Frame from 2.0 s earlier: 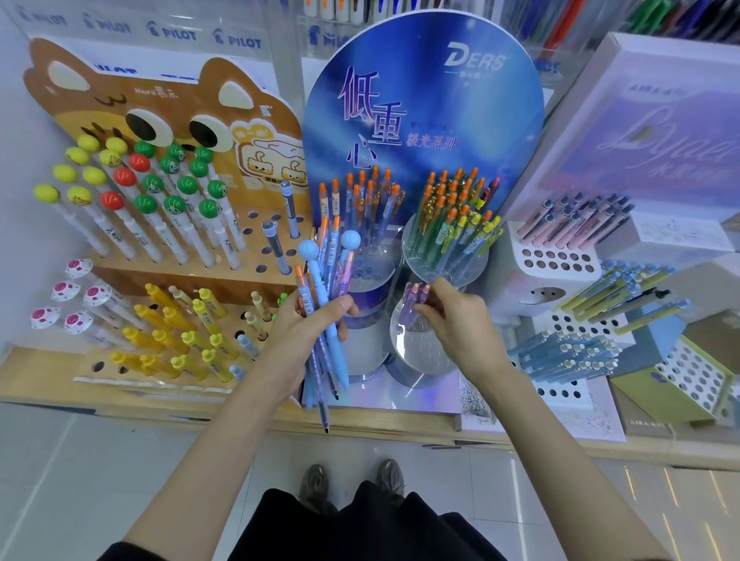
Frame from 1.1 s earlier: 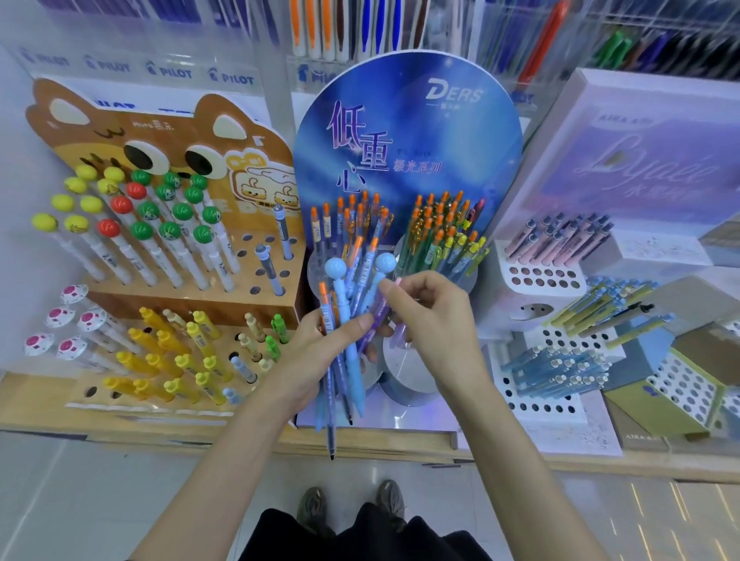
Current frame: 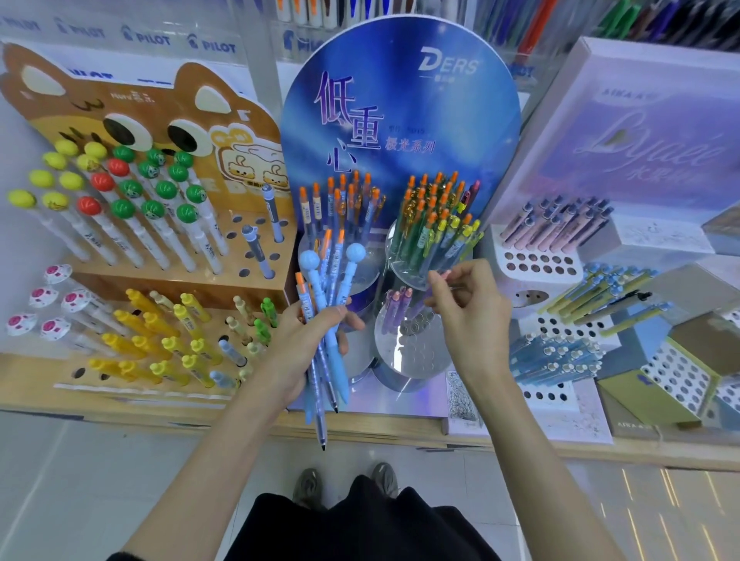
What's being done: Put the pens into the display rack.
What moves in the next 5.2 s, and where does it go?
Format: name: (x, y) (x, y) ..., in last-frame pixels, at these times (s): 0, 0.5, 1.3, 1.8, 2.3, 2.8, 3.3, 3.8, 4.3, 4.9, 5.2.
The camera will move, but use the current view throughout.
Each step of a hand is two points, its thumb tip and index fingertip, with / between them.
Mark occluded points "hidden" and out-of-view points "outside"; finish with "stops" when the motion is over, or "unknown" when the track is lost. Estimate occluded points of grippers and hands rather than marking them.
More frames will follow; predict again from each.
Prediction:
bunch of blue pens: (323, 341) (313, 340) (316, 337) (331, 347) (253, 342) (110, 281) (107, 261) (106, 253) (126, 255) (131, 249) (132, 244)
purple pen: (430, 296) (421, 299) (412, 308) hidden hidden hidden hidden hidden hidden hidden hidden
light blue ball-top pen: (341, 301) (331, 301) (337, 298) (359, 307) (329, 278) (218, 161) (248, 186) (250, 192) (214, 196) (237, 189) (237, 188)
light blue ball-top pen: (327, 330) (318, 329) (322, 325) (338, 336) (255, 325) (121, 277) (116, 259) (115, 254) (135, 252) (141, 247) (141, 243)
left hand: (341, 307)/(348, 304) (333, 307)/(338, 303) (338, 307)/(346, 299) (360, 317)/(371, 306) (263, 302)/(284, 308) (143, 254)/(129, 267) (149, 237)/(118, 259) (147, 232)/(119, 257) (158, 230)/(150, 232) (165, 224)/(157, 227) (168, 220)/(153, 228)
right hand: (432, 272)/(446, 281) (430, 287)/(437, 279) (414, 301)/(428, 300) (364, 285)/(370, 305) (342, 255)/(339, 272) (226, 159)/(220, 157) (245, 169)/(258, 177) (251, 178)/(257, 182) (223, 194)/(213, 161) (245, 170)/(251, 167) (243, 169)/(248, 171)

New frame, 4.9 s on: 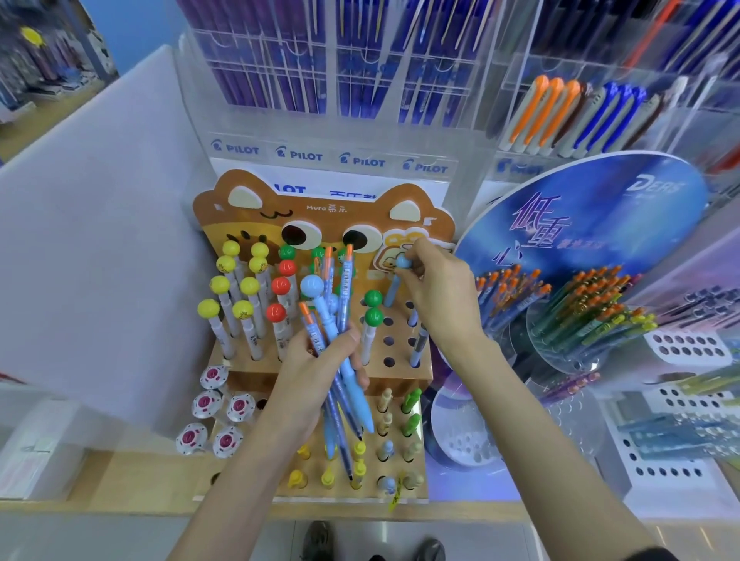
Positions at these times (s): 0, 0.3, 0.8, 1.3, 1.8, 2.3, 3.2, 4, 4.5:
bunch of blue pens: (332, 361) (336, 357) (336, 357) (341, 358) (353, 363) (352, 375) (318, 346) stops
light blue ball-top pen: (395, 283) (398, 282) (396, 282) (397, 288) (404, 297) stops
light blue ball-top pen: (341, 357) (346, 353) (348, 355) (353, 358) (365, 363) (375, 376) (409, 291) (401, 297) (396, 304)
light blue ball-top pen: (330, 376) (333, 371) (334, 372) (339, 373) (351, 377) (339, 373) (317, 364) stops
left hand: (355, 330)/(363, 339) (359, 327)/(366, 342) (359, 327)/(362, 338) (363, 327)/(368, 336) (383, 333)/(389, 347) (388, 353)/(384, 335) (338, 306)/(338, 337) (340, 308)/(343, 338) (337, 305)/(342, 331)
right hand: (405, 264)/(412, 262) (405, 265)/(407, 266) (399, 262)/(403, 256) (399, 281)/(395, 258) (371, 290)/(387, 288) (354, 321)/(364, 325) (414, 269)/(414, 271) (399, 272)/(398, 269) (399, 284)/(402, 294)

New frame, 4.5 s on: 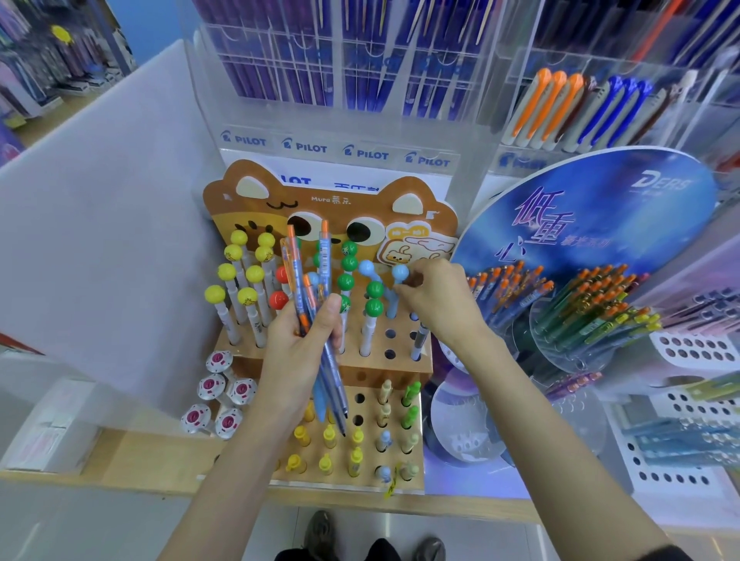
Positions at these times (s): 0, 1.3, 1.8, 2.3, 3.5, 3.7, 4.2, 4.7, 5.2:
bunch of blue pens: (317, 330) (311, 321) (318, 322) (316, 317) (332, 331) (329, 330) (333, 322) (338, 320) (334, 335)
light blue ball-top pen: (376, 283) (398, 265) (401, 271) stops
light blue ball-top pen: (317, 348) (311, 340) (318, 340) (320, 339) (327, 347) (325, 345) (337, 324) (359, 286) (383, 271)
blue pen with orange top: (325, 270) (317, 261) (327, 260) (321, 252) (372, 286) (370, 279) (383, 275) (382, 276) (363, 283)
left hand: (337, 293)/(341, 319) (332, 286)/(332, 311) (339, 287)/(341, 311) (340, 279)/(340, 295) (368, 324)/(349, 288) (367, 321)/(349, 281) (380, 305)/(374, 272) (377, 309)/(376, 282) (372, 327)/(375, 312)
right hand: (402, 277)/(404, 288) (393, 242)/(409, 247) (389, 265)/(413, 247) (386, 270)/(372, 274) (355, 282)/(363, 258) (343, 293)/(351, 248) (364, 256)/(377, 220) (383, 217)/(406, 199) (391, 232)/(391, 223)

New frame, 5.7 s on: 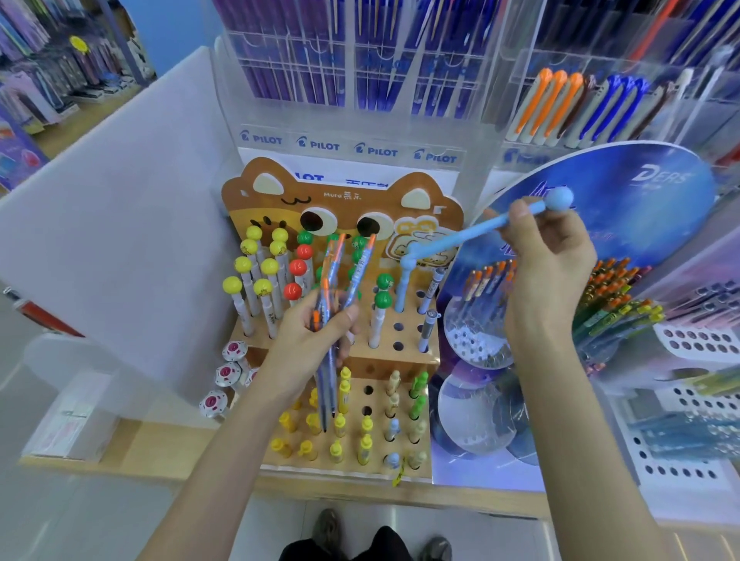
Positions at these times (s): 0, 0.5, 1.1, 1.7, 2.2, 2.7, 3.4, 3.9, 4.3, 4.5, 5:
bunch of blue pens: (328, 330) (330, 319) (334, 317) (335, 317) (335, 316) (345, 322) (400, 332) (441, 334) (444, 336) (443, 331) (439, 330)
light blue ball-top pen: (488, 227) (415, 292) (419, 292) (414, 298) (406, 305) stops
blue pen with orange top: (356, 280) (356, 269) (359, 267) (360, 266) (359, 265) (373, 271) (532, 288) (549, 388) (505, 390) (496, 389) (473, 387)
left hand: (354, 308)/(354, 303) (355, 296)/(355, 290) (360, 294)/(360, 287) (362, 295)/(362, 289) (362, 294)/(362, 287) (372, 303)/(376, 297) (424, 305)/(425, 314) (474, 334)/(464, 330) (476, 339)/(468, 325) (473, 337)/(467, 320) (456, 335)/(455, 323)
right hand: (513, 205)/(520, 204) (415, 274)/(426, 259) (424, 277)/(432, 257) (421, 288)/(423, 267) (409, 294)/(407, 283) (415, 262)/(415, 258) (554, 263)/(545, 260) (556, 358)/(539, 379) (516, 385)/(511, 399) (503, 382)/(495, 391) (477, 381)/(477, 389)

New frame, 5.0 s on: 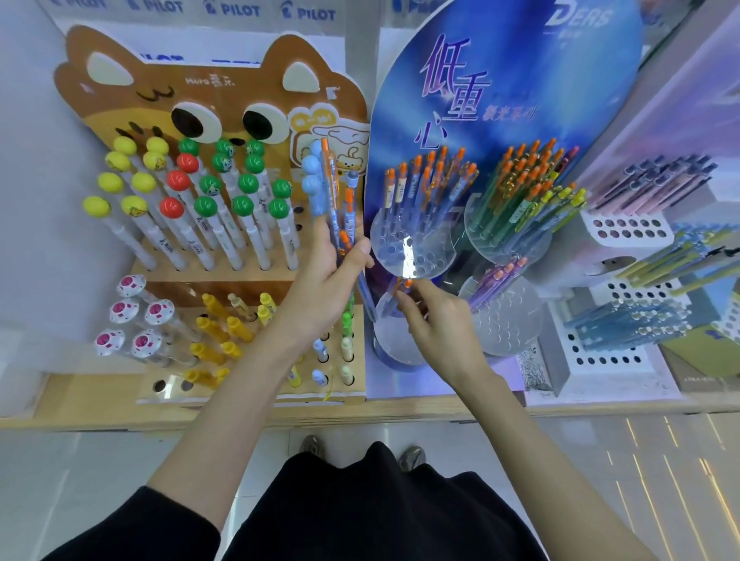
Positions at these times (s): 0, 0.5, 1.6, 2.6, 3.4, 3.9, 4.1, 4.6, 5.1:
bunch of blue pens: (346, 237) (332, 241) (329, 239) (338, 269) (380, 280) (364, 303) (360, 308) (365, 316) (374, 313)
blue pen with orange top: (395, 297) (395, 308) (394, 315) stops
blue pen with orange top: hidden hidden (448, 253) (399, 299) stops
blue pen with orange top: hidden hidden hidden hidden (455, 310) (435, 295) (429, 295) (410, 301) (411, 296)
left hand: (364, 241)/(363, 228) (350, 238)/(350, 230) (343, 223)/(360, 229) (340, 254)/(354, 264) (379, 305)/(406, 301) (379, 315)/(381, 303) (377, 320)/(380, 308) (380, 327)/(381, 318) (385, 329)/(389, 318)
right hand: (400, 291)/(403, 300) (394, 303)/(400, 309) (446, 244)/(454, 251) (398, 304)/(402, 301) (470, 289)/(475, 292) (453, 287)/(450, 288) (444, 286)/(441, 286) (424, 293)/(411, 289) (444, 319)/(429, 286)

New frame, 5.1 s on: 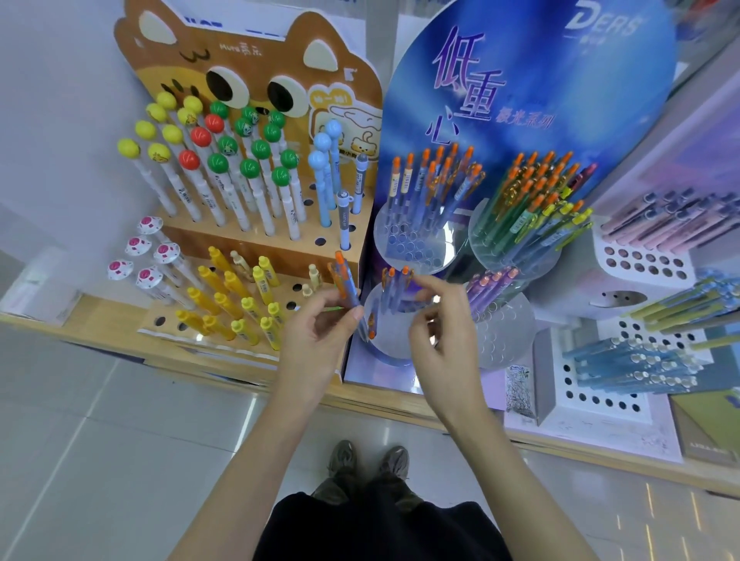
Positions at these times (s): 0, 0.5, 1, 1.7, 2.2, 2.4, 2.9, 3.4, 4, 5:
bunch of blue pens: (350, 291) (397, 281) (438, 295) (427, 293) (419, 286) (414, 289) stops
blue pen with orange top: (373, 320) (374, 322) (375, 323) (379, 289) stops
left hand: (359, 310)/(362, 299) (392, 319)/(379, 283) (383, 332)/(383, 310) (375, 288)/(373, 279) (375, 280)/(376, 273) (372, 280)/(376, 271) (375, 279)/(372, 276) (395, 283)/(384, 261) (388, 284)/(387, 254) (370, 272)/(385, 249)
right hand: (418, 312)/(410, 278) (388, 272)/(394, 294) (440, 291)/(436, 295) (430, 284)/(432, 287) (423, 287)/(424, 286) (417, 285)/(422, 290) (419, 279)/(423, 262) (406, 276)/(410, 261) (403, 273)/(400, 258) (428, 289)/(434, 257)

